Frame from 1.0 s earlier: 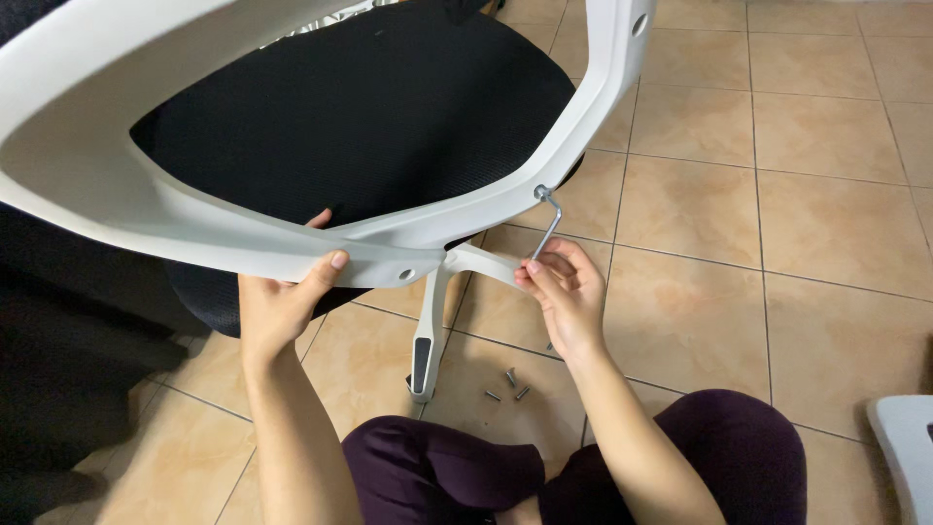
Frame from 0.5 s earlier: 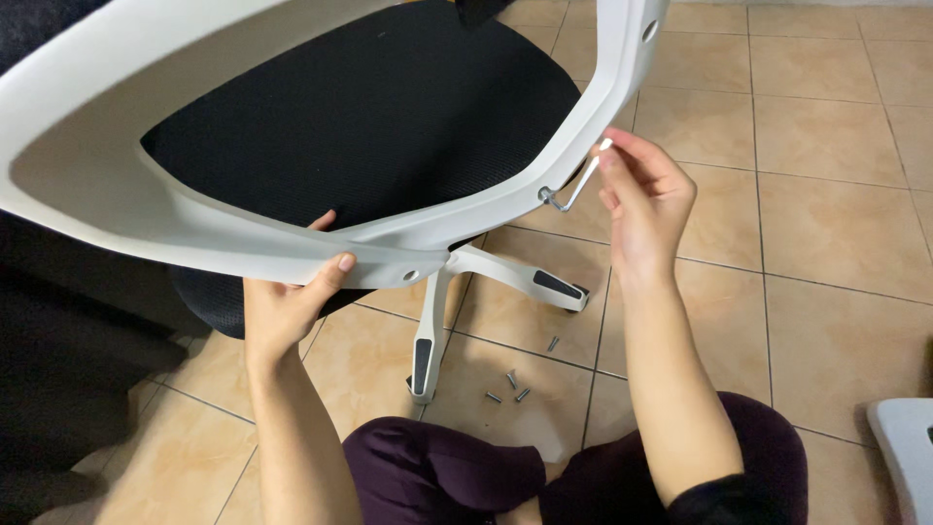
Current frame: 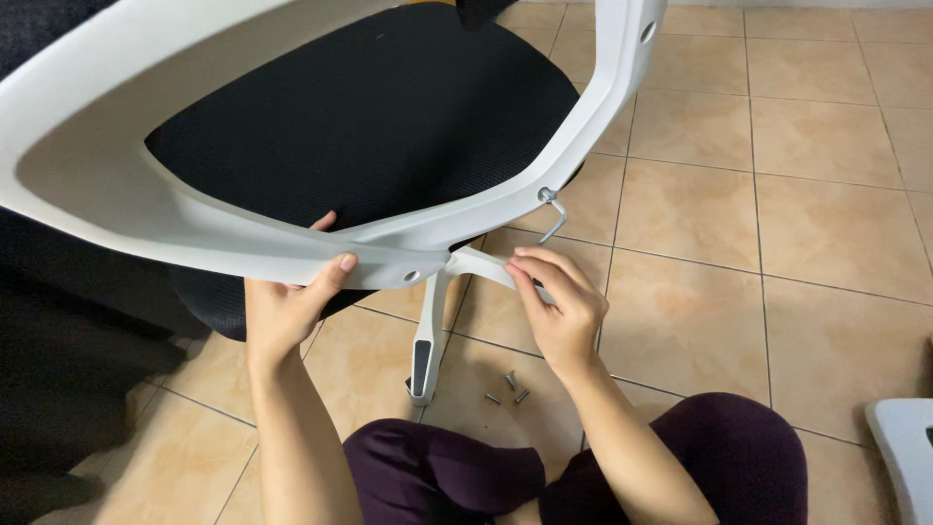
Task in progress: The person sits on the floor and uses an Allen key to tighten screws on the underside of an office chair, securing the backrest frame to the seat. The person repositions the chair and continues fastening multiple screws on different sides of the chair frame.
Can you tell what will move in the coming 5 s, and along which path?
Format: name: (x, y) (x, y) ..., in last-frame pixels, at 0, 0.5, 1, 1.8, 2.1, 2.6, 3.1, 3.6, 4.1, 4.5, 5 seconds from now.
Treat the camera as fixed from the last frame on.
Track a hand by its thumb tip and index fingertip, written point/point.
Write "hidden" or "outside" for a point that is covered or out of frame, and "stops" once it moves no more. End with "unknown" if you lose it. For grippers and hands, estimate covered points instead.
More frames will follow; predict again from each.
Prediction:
white plastic armrest frame: (357, 245) (361, 246) (359, 248) (380, 249) (401, 251) (377, 242) (425, 301) (867, 504) outside outside hidden
silver Allen key: (557, 226) (567, 225) (611, 224) (572, 309) (545, 369) (627, 285) (758, 202) outside outside outside (621, 307)
office chair with black seat: (372, 124) (372, 124) (372, 124) (372, 124) (372, 124) (372, 124) (372, 124) (372, 124) (372, 124) (372, 124) (366, 160)
silver screw: (547, 195) (549, 195) (547, 197) (542, 315) (536, 394) (523, 383) stops
left hand: (351, 254)/(332, 240) (356, 253)/(338, 241) (355, 256)/(336, 244) (363, 257)/(342, 241) (376, 259)/(351, 242) (378, 251)/(353, 234) (390, 303)/(373, 283) (819, 399)/(797, 385) outside outside (562, 158)/(565, 105)
right hand: (512, 263)/(520, 254) (556, 249)/(581, 207) (568, 218)/(588, 209) (555, 316)/(557, 308) (544, 388)/(550, 387) (601, 258)/(584, 270) (685, 184)/(733, 147) outside outside outside (608, 302)/(609, 298)

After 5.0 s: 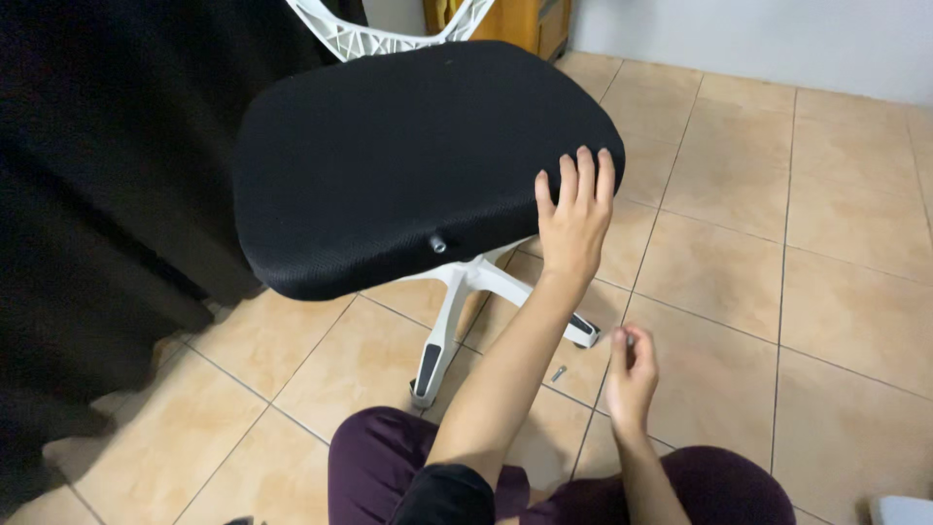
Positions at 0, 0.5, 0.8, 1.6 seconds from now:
silver Allen key: (630, 340) (618, 344) (612, 335) (578, 337)
office chair with black seat: (423, 160) (415, 124) (447, 140) (451, 119)
left hand: (591, 190)/(600, 143) (453, 248)/(470, 216) (311, 257)/(310, 208) (602, 213)/(570, 164)
right hand: (618, 333)/(620, 330) (607, 339)/(605, 328) (614, 341)/(610, 327) (584, 326)/(588, 316)

